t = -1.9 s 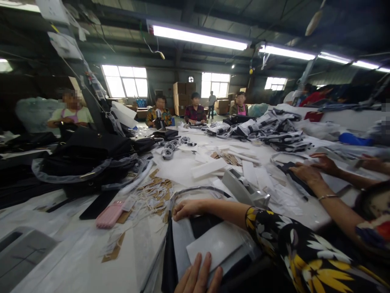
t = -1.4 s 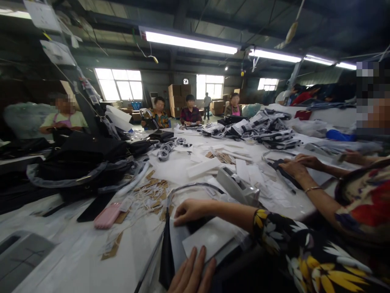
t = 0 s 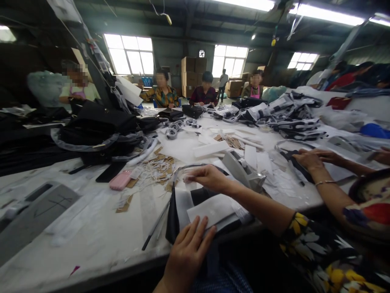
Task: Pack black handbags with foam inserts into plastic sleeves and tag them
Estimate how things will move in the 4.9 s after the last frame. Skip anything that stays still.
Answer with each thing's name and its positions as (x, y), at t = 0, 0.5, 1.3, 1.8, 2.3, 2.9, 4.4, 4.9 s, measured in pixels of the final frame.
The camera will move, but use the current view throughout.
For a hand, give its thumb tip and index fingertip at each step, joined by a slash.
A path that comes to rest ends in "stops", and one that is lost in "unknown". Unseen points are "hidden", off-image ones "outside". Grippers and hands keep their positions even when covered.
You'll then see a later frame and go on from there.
black handbag with white foam wrapping: (208, 208) (208, 204) (209, 177) (206, 194) (202, 199) (206, 191) (204, 193) (201, 200)
left hand: (205, 240)/(216, 226) (200, 232)/(211, 224) (186, 202)/(197, 186) (195, 222)/(207, 213) (197, 224)/(208, 214) (196, 224)/(207, 214) (189, 226)/(193, 212) unknown
right hand: (186, 175)/(184, 178) (207, 193)/(204, 183) (181, 264)/(179, 222) (191, 180)/(188, 178) (174, 163)/(179, 168) (188, 199)/(177, 200) (193, 200)/(190, 201) (176, 190)/(180, 190)

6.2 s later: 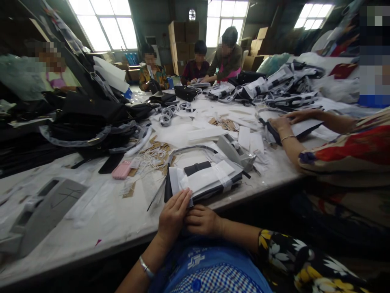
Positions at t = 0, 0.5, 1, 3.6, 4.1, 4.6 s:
right hand: (186, 228)/(186, 228) (202, 249)/(192, 252) (169, 196)/(173, 190) (186, 187)/(186, 182) (185, 185)/(183, 173) (182, 178)/(182, 175)

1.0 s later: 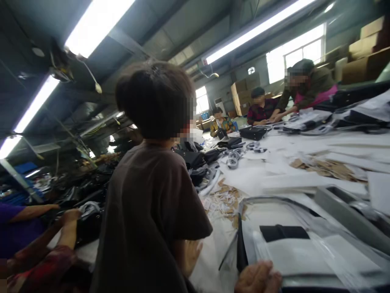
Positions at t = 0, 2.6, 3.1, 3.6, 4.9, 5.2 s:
black handbag with white foam wrapping: hidden (298, 247) (300, 245) (294, 253) stops
right hand: (244, 263)/(249, 256) (267, 259)/(265, 249) (264, 255)/(259, 234) (259, 242)/(259, 236) outside outside

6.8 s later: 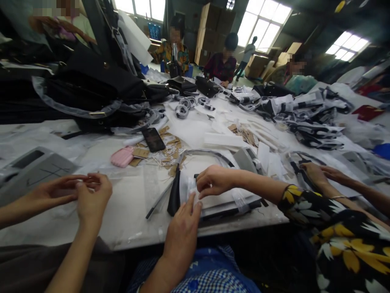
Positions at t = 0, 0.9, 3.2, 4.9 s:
piece of clear tape: (193, 187) (191, 195) hidden hidden
right hand: (201, 200)/(204, 196) (192, 199)/(196, 194) (208, 183)/(211, 175) (245, 219)/(241, 212)

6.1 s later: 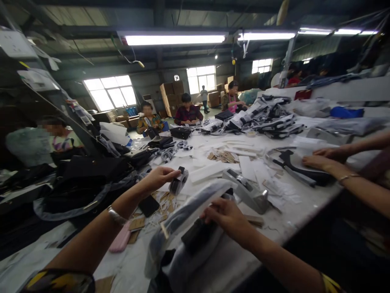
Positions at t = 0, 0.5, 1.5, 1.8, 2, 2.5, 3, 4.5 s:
black handbag with white foam wrapping: (195, 240) (208, 269) (206, 292) (201, 291) (202, 292) outside (213, 286) (197, 260)
rolled black strap in plastic wrap: (179, 181) (180, 189) (186, 220) (184, 227) (182, 232) (188, 239) (195, 238) (174, 223)
brown cardboard strip: (252, 219) (252, 219) (252, 219) (252, 219) (252, 219) (252, 219) (252, 219) (232, 197)
left hand: (181, 172)/(178, 182) (208, 190)/(198, 197) (190, 201)/(188, 192) (188, 205)/(185, 200) (189, 206)/(183, 198) (190, 219)/(184, 205) (188, 222)/(188, 208) (178, 216)/(168, 199)
right hand: (201, 207)/(200, 211) (210, 205)/(205, 204) (192, 204)/(185, 204) (189, 212)/(183, 212) (190, 219)/(181, 216) (194, 219)/(187, 221) (193, 220)/(191, 221) (243, 204)/(239, 204)

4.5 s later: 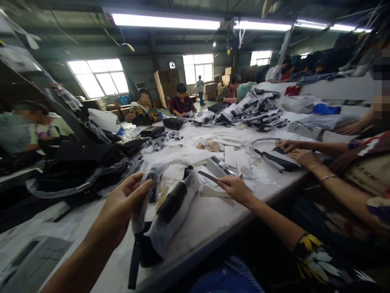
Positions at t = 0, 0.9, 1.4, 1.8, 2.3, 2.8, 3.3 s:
black handbag with white foam wrapping: (169, 213) (168, 215) (168, 219) (167, 219) (168, 224) (165, 224) (161, 230)
brown cardboard strip: (210, 177) (183, 184) (173, 190) (169, 187) (172, 198) (168, 194) (147, 190)
left hand: (155, 181)/(151, 173) (152, 182)/(149, 174) (157, 184)/(151, 175) (152, 184)/(148, 176) (158, 187)/(153, 177) (158, 184)/(143, 166) (156, 188)/(155, 176)
right hand: (219, 183)/(216, 184) (190, 189)/(193, 191) (181, 190)/(178, 195) (177, 188)/(176, 195) (165, 188)/(161, 192) (161, 181)/(155, 186) (168, 195)/(162, 192)

